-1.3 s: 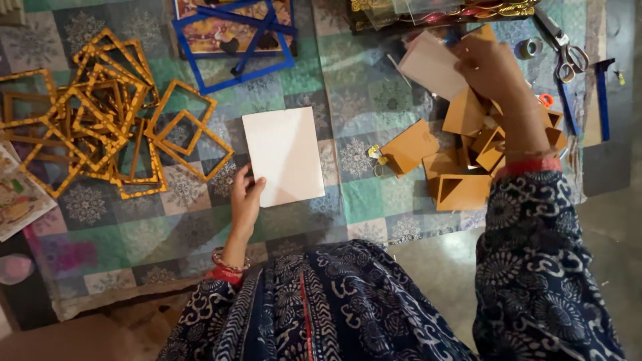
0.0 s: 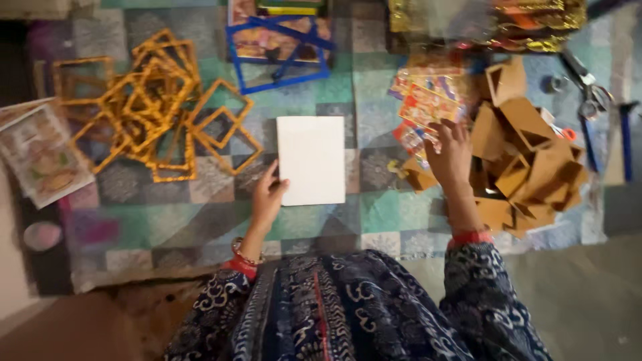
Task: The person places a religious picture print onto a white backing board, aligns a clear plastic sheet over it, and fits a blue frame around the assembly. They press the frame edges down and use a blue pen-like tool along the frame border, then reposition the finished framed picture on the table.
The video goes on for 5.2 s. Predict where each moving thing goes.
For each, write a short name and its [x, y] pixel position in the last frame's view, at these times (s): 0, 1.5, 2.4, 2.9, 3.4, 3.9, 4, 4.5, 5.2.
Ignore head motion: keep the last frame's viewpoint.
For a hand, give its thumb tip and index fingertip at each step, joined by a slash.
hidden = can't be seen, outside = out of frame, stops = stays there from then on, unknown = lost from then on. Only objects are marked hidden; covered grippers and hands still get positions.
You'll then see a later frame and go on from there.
white backing board: [311, 160] [322, 151] stops
print of goddess on pink lotus: hidden hidden hidden hidden hidden hidden hidden outside [329, 152]
white-bordered print of three deities: [45, 156] [49, 151] [52, 128] [71, 146] [71, 148] [74, 138] [63, 141] [96, 172] [96, 172]
left hand: [288, 181]/[276, 160] [123, 155]/[72, 156] [97, 134]/[96, 126] [97, 137]/[71, 143] [87, 137]/[67, 142] [78, 127]/[68, 133] [76, 129]/[68, 129] outside [302, 161]/[297, 146]
right hand: [428, 140]/[432, 123] [335, 173]/[336, 160] [327, 176]/[326, 166] [329, 178]/[327, 167] [334, 176]/[334, 166] [335, 175]/[335, 163] [336, 174]/[336, 163] [333, 165]/[332, 155] [343, 158]/[352, 142]

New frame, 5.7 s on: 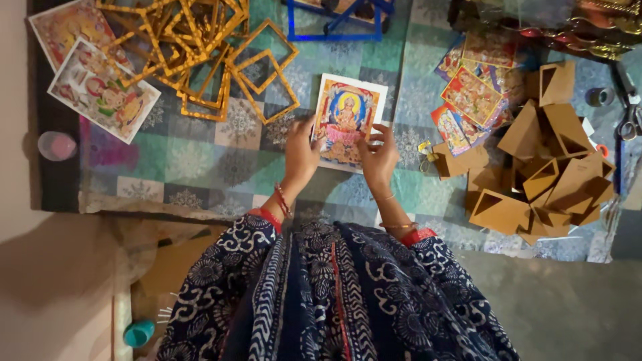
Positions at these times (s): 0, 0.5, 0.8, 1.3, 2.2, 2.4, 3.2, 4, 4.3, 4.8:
white backing board: [349, 121] [349, 124] [349, 123] [345, 120] [348, 135] [348, 133] [345, 122] stops
print of goddess on pink lotus: [346, 124] [345, 126] [344, 125] [339, 122] [344, 138] [347, 136] [342, 124] stops
blue-bordered clear frame sheet: [335, 14] [335, 14] [335, 14] [335, 14] outside outside [378, 123] [404, 116] [404, 137] [393, 131]
left hand: [322, 141]/[314, 116] [323, 143]/[314, 117] [329, 127]/[320, 116] [321, 125]/[310, 111] [328, 146]/[316, 133] [330, 144]/[318, 131] [310, 125]/[306, 111] [335, 150]/[320, 114] [336, 154]/[311, 121] [310, 147]/[312, 132]
right hand: [357, 137]/[374, 122] [359, 140]/[383, 124] [360, 138]/[379, 123] [361, 129]/[373, 116] outside/[374, 21] outside/[385, 4] [412, 125]/[410, 126] [426, 120]/[424, 120] [421, 142]/[419, 143] [400, 124]/[396, 123]

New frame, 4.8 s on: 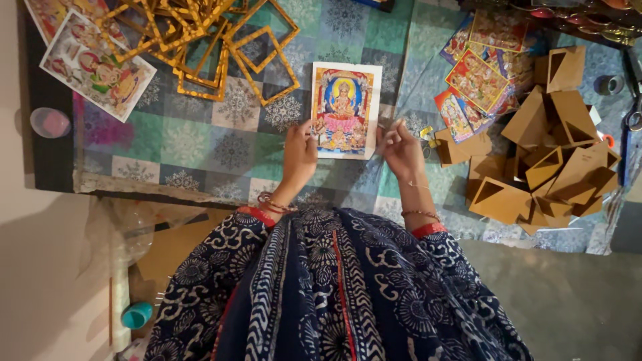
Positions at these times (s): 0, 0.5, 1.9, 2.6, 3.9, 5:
blue-bordered clear frame sheet: [395, 122] [393, 123] [394, 121] [392, 122] [378, 131] [349, 105]
left hand: [311, 137]/[313, 121] [315, 135]/[315, 122] [311, 127]/[313, 120] [315, 126]/[309, 110] [315, 133]/[315, 104] [321, 107]/[316, 84]
right hand: [403, 115]/[399, 113] [403, 115]/[399, 111] [404, 119]/[402, 116] [403, 118]/[402, 117] [400, 123]/[399, 122] [383, 101]/[388, 92]

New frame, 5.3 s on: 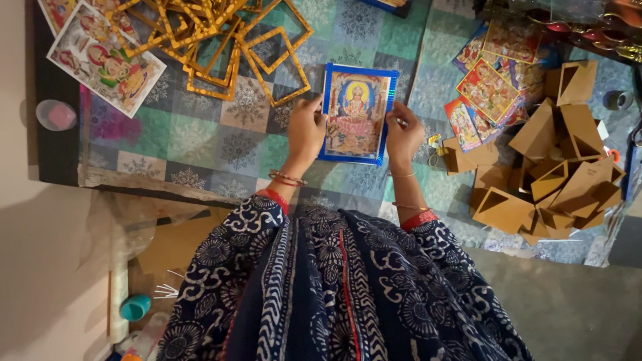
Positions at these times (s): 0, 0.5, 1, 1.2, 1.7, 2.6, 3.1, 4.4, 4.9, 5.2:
left hand: [323, 116]/[323, 94] [325, 114]/[323, 92] [324, 111]/[322, 92] [323, 112]/[321, 91] [318, 111]/[320, 91] [329, 105]/[323, 85] [321, 104]/[316, 79] [320, 142]/[313, 115] stops
right hand: [391, 110]/[395, 99] [389, 114]/[395, 102] [390, 114]/[394, 102] [391, 111]/[394, 100] [390, 110]/[393, 100] [389, 109]/[392, 98] [385, 134]/[397, 117] [370, 153]/[382, 132] [375, 154]/[383, 135] [377, 154]/[385, 137]

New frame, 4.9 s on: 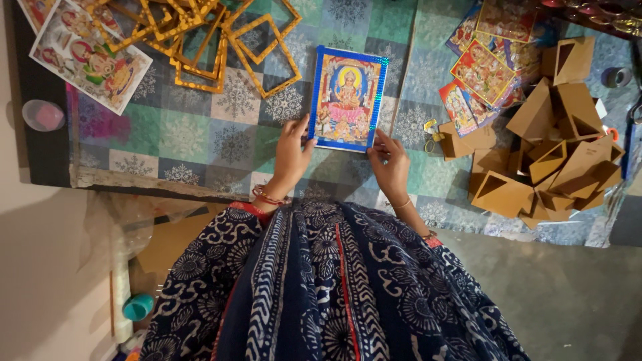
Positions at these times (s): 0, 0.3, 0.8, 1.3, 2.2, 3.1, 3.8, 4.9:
white backing board: hidden hidden hidden hidden [347, 108] [359, 122] [361, 119] hidden
print of goddess on pink lotus: [347, 100] [346, 104] [345, 107] [345, 107] [347, 106] [361, 122] [362, 118] [346, 119]
blue-bordered clear frame sheet: [347, 99] [346, 102] [345, 107] [345, 107] [347, 106] [361, 122] [362, 118] [346, 119]
blue edging strip with black tip: hidden hidden hidden outside [401, 110] [372, 72] [374, 71] [357, 71]
left hand: [314, 141]/[308, 115] [315, 140]/[305, 115] [322, 82]/[315, 55] [301, 140]/[290, 120] [333, 109]/[326, 97] [337, 128]/[331, 118] [339, 124]/[334, 111] [326, 119]/[320, 115]
right hand: [371, 150]/[378, 129] [372, 149]/[380, 131] [378, 30]/[378, 8] outside [393, 122]/[391, 122] [380, 74]/[374, 63] [378, 72]/[369, 59] [382, 96]/[388, 80]

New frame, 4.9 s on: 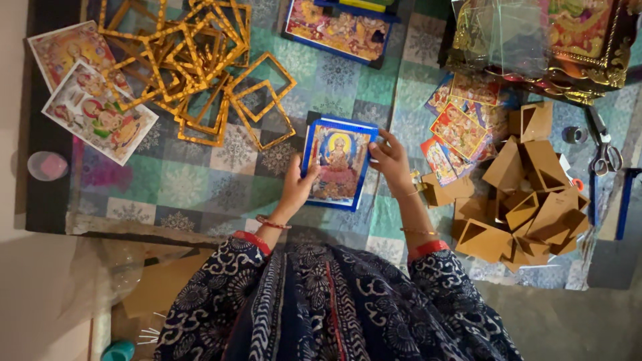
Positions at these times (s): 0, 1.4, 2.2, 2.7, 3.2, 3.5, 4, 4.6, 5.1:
blue edging strip with black tip: [348, 121] [340, 121] [339, 118] [341, 117] [344, 119] [344, 118] [335, 121] stops
plain blue edging strip: [356, 10] hidden hidden hidden hidden hidden hidden [341, 8] [346, 30]
left hand: [319, 163]/[314, 159] [297, 143]/[297, 123] [307, 124]/[316, 110] [332, 120]/[338, 110] [330, 122]/[345, 112] [327, 117]/[342, 103] [310, 109]/[316, 94] [288, 139]/[283, 123] [299, 140]/[298, 123]
right hand: [372, 144]/[376, 129] [359, 167]/[378, 146] [325, 206]/[317, 190] [358, 203]/[369, 180] [361, 202]/[369, 180] [361, 200]/[370, 178] [365, 199]/[382, 174] [357, 22]/[356, 1] [368, 38]/[369, 33]

